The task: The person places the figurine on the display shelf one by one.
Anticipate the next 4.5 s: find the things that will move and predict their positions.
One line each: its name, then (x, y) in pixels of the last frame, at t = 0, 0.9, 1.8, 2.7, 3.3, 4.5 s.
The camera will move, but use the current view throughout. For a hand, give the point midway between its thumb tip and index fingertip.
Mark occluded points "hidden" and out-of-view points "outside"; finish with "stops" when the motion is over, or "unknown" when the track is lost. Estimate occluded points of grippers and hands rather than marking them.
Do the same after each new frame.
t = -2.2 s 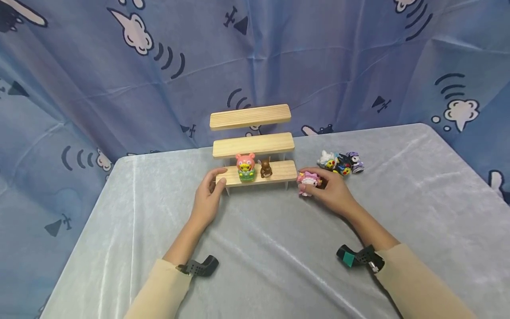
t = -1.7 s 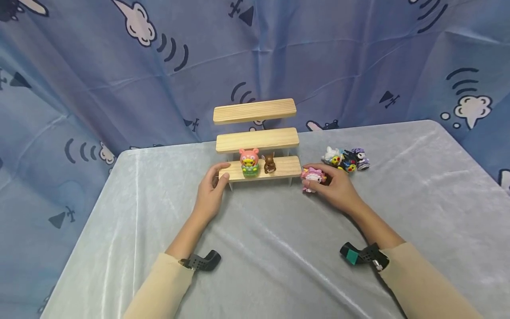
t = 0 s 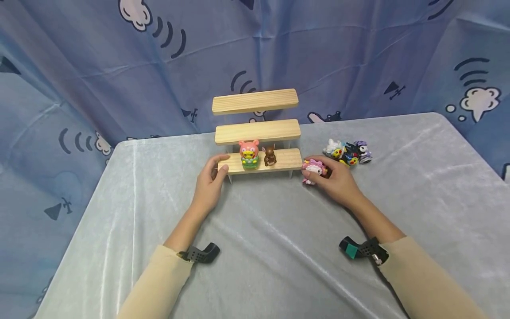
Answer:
pink and white My Melody figurine: (313, 170) (313, 171) (314, 170) (314, 158) (298, 136) (252, 115)
right hand: (314, 166) (314, 166) (317, 166) (315, 156) (298, 134) (249, 115)

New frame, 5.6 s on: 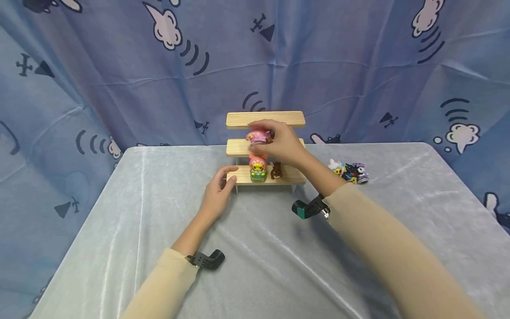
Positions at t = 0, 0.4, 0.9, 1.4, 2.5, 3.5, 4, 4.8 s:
right hand: (258, 137) (275, 124) (317, 126) (357, 140) (373, 159) (367, 166) stops

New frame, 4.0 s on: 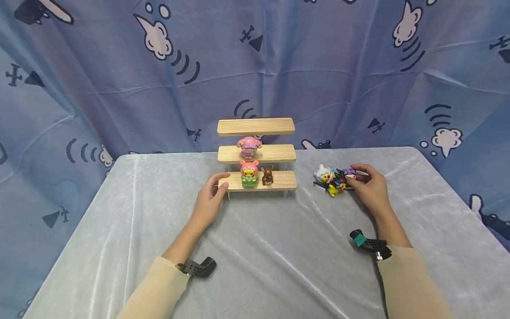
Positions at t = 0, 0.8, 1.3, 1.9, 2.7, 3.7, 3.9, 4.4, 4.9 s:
black and purple Kuromi figurine: (351, 175) (354, 176) (357, 175) (365, 162) (349, 148) (297, 127) (285, 129) (272, 141) (273, 142)
right hand: (357, 172) (358, 174) (362, 172) (368, 160) (354, 146) (303, 128) (292, 130) (279, 139) (278, 142)

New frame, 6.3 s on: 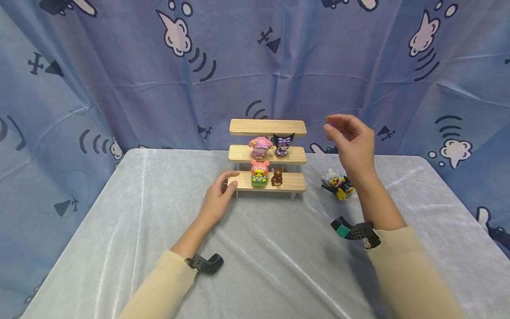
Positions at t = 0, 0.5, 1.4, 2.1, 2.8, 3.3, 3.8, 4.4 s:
Pikachu figurine in black and blue costume: (343, 189) (343, 189) (343, 189) (345, 184) (338, 181) (333, 181) (328, 180) (331, 173)
right hand: (333, 123) (361, 150) (352, 174) (349, 182) (346, 175) (333, 176) (329, 181) (333, 173)

